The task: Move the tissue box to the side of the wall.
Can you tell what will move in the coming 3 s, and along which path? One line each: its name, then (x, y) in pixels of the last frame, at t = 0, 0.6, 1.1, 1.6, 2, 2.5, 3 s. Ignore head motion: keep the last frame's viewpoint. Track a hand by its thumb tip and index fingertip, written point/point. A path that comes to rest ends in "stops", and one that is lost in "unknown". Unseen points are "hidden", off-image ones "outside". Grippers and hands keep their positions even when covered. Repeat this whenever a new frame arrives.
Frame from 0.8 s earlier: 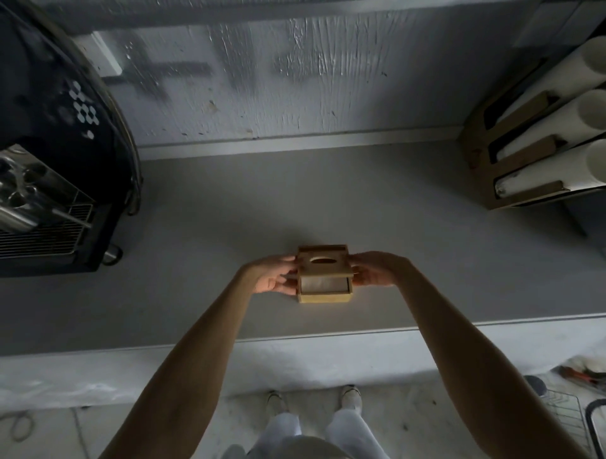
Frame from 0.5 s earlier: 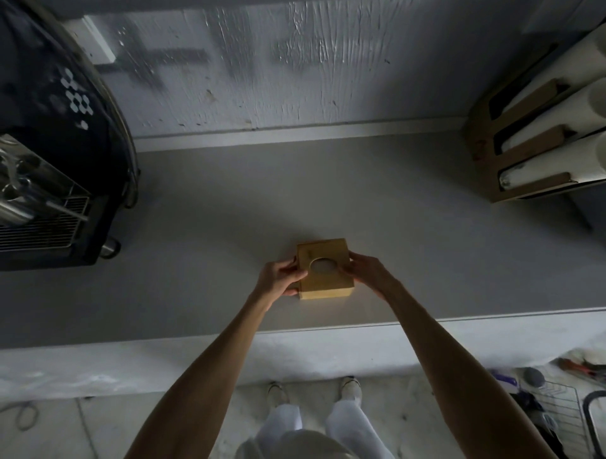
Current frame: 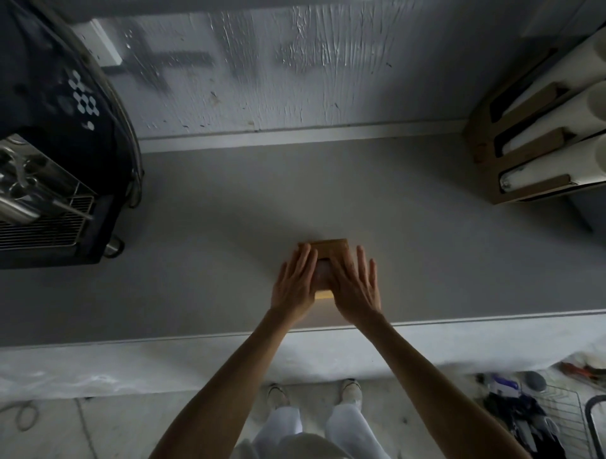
wooden tissue box: (325, 278) (327, 275) (371, 175) (377, 153) (376, 145) stops
wooden lid with oval slot: (325, 264) (325, 265) (371, 164) (377, 142) (376, 133) stops
left hand: (311, 276)/(309, 251) (300, 269)/(308, 271) (353, 173)/(351, 167) (364, 149)/(364, 147) (364, 141)/(367, 139) (362, 140)/(363, 137) (369, 148)/(349, 141)
right hand: (334, 281)/(334, 256) (358, 277)/(339, 273) (387, 177)/(382, 169) (391, 155)/(387, 150) (392, 145)/(387, 140) (391, 145)/(385, 143) (392, 144)/(397, 140)

